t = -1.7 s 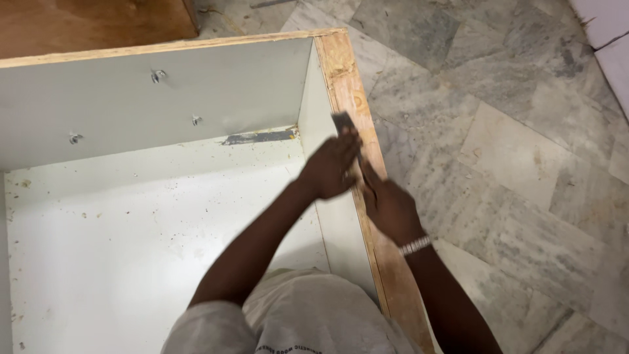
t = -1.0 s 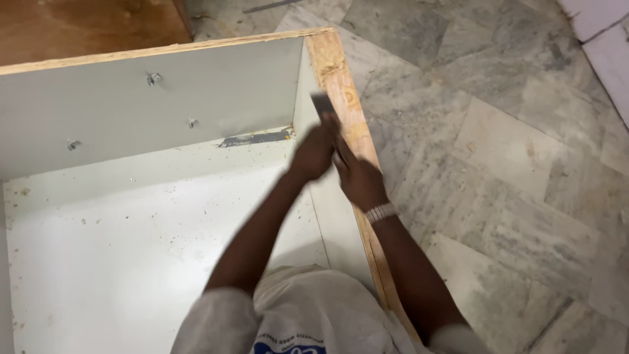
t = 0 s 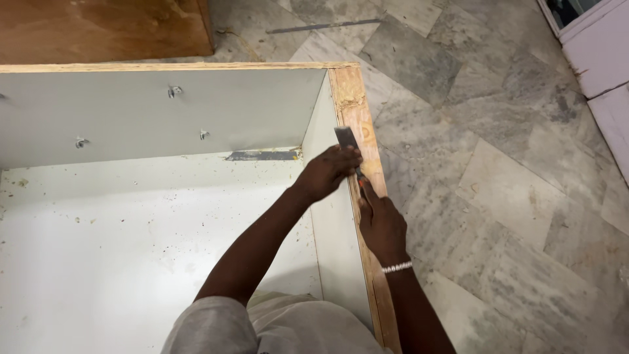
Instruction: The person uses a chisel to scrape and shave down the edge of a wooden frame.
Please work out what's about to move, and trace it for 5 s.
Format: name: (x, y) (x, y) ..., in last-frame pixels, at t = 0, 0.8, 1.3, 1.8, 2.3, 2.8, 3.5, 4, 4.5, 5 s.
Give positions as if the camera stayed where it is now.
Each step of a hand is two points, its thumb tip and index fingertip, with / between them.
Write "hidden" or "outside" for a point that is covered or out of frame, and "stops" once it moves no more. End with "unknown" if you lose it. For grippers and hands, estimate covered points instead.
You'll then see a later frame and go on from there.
wide chisel with dark handle: (357, 171) (357, 154) (355, 155) (359, 139) (361, 133) (359, 156) (360, 174) (356, 160) (357, 143) (369, 149)
left hand: (350, 170)/(359, 159) (352, 150)/(359, 141) (346, 153)/(356, 143) (357, 139)/(362, 130) (357, 126)/(363, 119) (358, 157)/(360, 147) (359, 185)/(362, 166) (360, 179)/(363, 150) (360, 157)/(364, 131) (368, 171)/(371, 139)
right hand: (359, 202)/(364, 179) (359, 182)/(361, 156) (360, 187)/(361, 162) (365, 172)/(370, 150) (364, 166)/(369, 139) (359, 191)/(363, 164) (362, 208)/(366, 180) (359, 192)/(362, 166) (358, 173)/(365, 149) (372, 186)/(375, 160)

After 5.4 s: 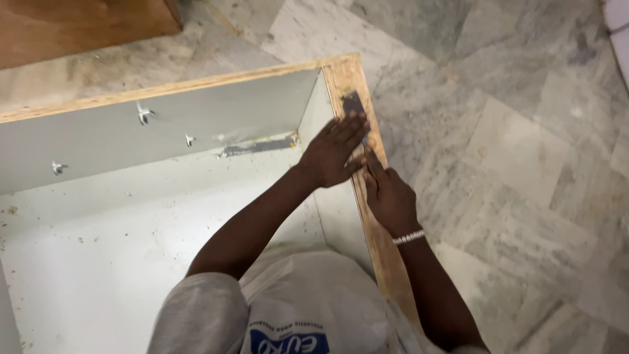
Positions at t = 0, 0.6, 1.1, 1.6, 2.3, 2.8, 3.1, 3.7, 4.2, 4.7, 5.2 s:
wide chisel with dark handle: (365, 141) (366, 173) (357, 154) (376, 167) (379, 170) (381, 150) (382, 172) (377, 155) (376, 169) (384, 168) (418, 188)
left hand: (365, 167)/(366, 130) (364, 196)/(364, 156) (359, 173)/(361, 133) (377, 179)/(376, 143) (380, 182)/(383, 147) (380, 167)/(383, 132) (382, 183)/(384, 149) (374, 170)/(377, 137) (371, 175)/(374, 145) (358, 177)/(324, 145) (343, 234)/(329, 201)
right hand: (367, 183)/(370, 157) (367, 205)/(371, 176) (362, 185)/(365, 157) (382, 199)/(386, 176) (380, 204)/(385, 176) (381, 188)/(387, 159) (383, 215)/(397, 186) (380, 192)/(386, 168) (383, 203)/(389, 177) (388, 211)/(401, 192) (421, 230)/(426, 216)

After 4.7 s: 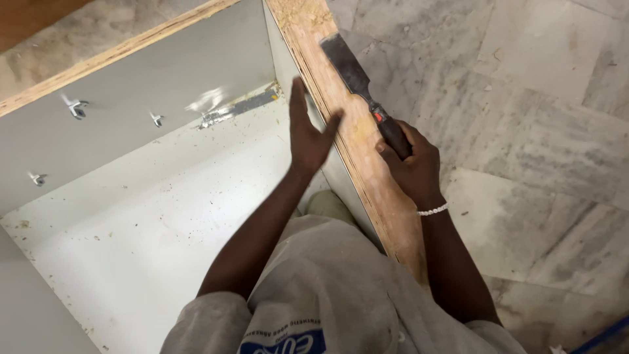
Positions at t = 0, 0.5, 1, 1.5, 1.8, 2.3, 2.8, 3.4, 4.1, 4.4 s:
wide chisel with dark handle: (367, 96) (410, 114) (408, 157) (442, 174) (418, 233) (410, 247) (404, 224) (395, 213) (401, 213) (385, 189)
left hand: (339, 112)/(295, 81) (332, 178)/(310, 145) (352, 243)/(360, 220) (370, 232)/(369, 187) (390, 264)/(394, 213) (404, 250)/(412, 226) (400, 239)/(404, 210) (392, 232)/(394, 197) (400, 237)/(399, 197) (384, 216)/(380, 176)
right hand: (377, 146)/(390, 121) (416, 161)/(422, 145) (417, 204)/(425, 180) (440, 222)/(455, 198) (434, 282)/(444, 253) (416, 288)/(418, 254) (412, 268)/(412, 238) (405, 255)/(404, 226) (411, 254)/(412, 219) (400, 231)/(397, 195)

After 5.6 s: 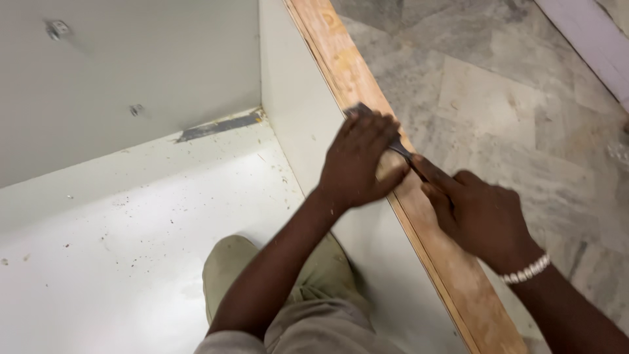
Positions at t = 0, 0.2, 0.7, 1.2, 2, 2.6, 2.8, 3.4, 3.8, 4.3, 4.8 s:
wide chisel with dark handle: (399, 148) (394, 145) (391, 140) (393, 141) (400, 174) (384, 149) (375, 100) (358, 77) (380, 113) (376, 95) (353, 67)
left hand: (405, 165)/(395, 122) (400, 164)/(389, 121) (379, 138)/(391, 123) (387, 140)/(391, 124) (392, 173)/(393, 158) (370, 140)/(382, 130) (366, 107)/(374, 93) (351, 72)/(355, 60) (372, 113)/(375, 102) (367, 94)/(373, 83) (346, 67)/(353, 57)
right hand: (431, 192)/(419, 155) (421, 190)/(411, 151) (410, 191)/(404, 151) (418, 193)/(411, 155) (417, 219)/(408, 175) (407, 189)/(401, 149) (392, 158)/(387, 119) (376, 123)/(369, 85) (402, 169)/(393, 127) (397, 147)/(392, 108) (368, 124)/(362, 78)

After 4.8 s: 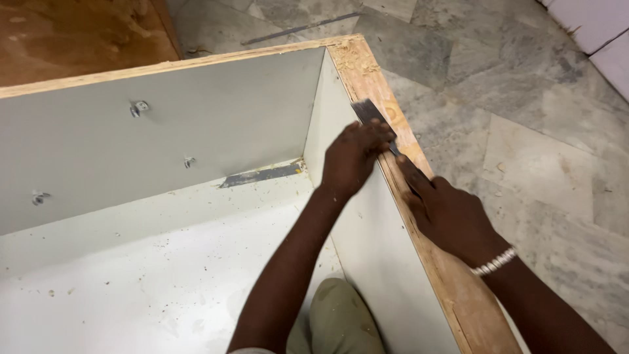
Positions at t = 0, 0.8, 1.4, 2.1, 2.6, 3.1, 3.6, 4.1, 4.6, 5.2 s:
wide chisel with dark handle: (392, 148) (413, 154) (411, 153) (425, 157) (413, 149) (407, 145) (400, 119) (377, 87) (392, 107) (394, 112)
left hand: (386, 146)/(393, 138) (403, 144)/(405, 132) (394, 157)/(401, 144) (401, 154)/(416, 139) (398, 148)/(407, 137) (390, 144)/(402, 130) (387, 122)/(397, 110) (366, 96)/(372, 84) (376, 117)/(382, 107) (378, 111)/(381, 95)
right hand: (406, 200)/(401, 158) (437, 217)/(428, 174) (434, 199)/(429, 165) (448, 205)/(444, 168) (429, 192)/(425, 157) (424, 187)/(423, 154) (419, 166)/(416, 125) (386, 124)/(387, 90) (405, 146)/(405, 111) (404, 146)/(403, 114)

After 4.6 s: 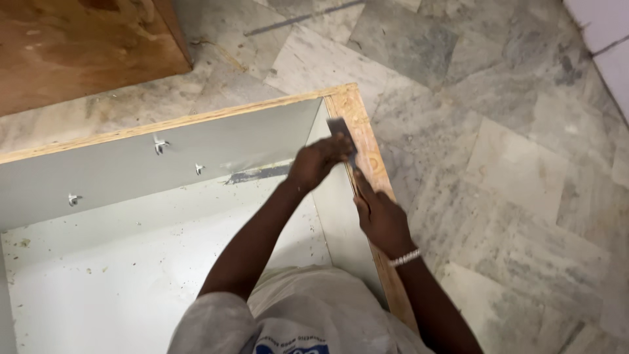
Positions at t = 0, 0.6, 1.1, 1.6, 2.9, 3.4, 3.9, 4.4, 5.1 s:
wide chisel with dark handle: (353, 163) (355, 165) (354, 167) (371, 173) (374, 177) (371, 191) (382, 202) (378, 169) (379, 172)
left hand: (343, 164)/(348, 157) (345, 159)/(348, 146) (345, 155)/(346, 144) (364, 170)/(366, 160) (365, 175)/(368, 168) (363, 190)/(368, 180) (369, 198)/(377, 191) (366, 165)/(373, 159) (370, 168)/(376, 161)
right hand: (356, 201)/(358, 173) (357, 198)/(360, 171) (356, 203)/(358, 174) (378, 215)/(378, 186) (380, 218)/(380, 188) (375, 227)/(376, 197) (388, 237)/(389, 212) (382, 212)/(384, 184) (383, 200)/(384, 173)

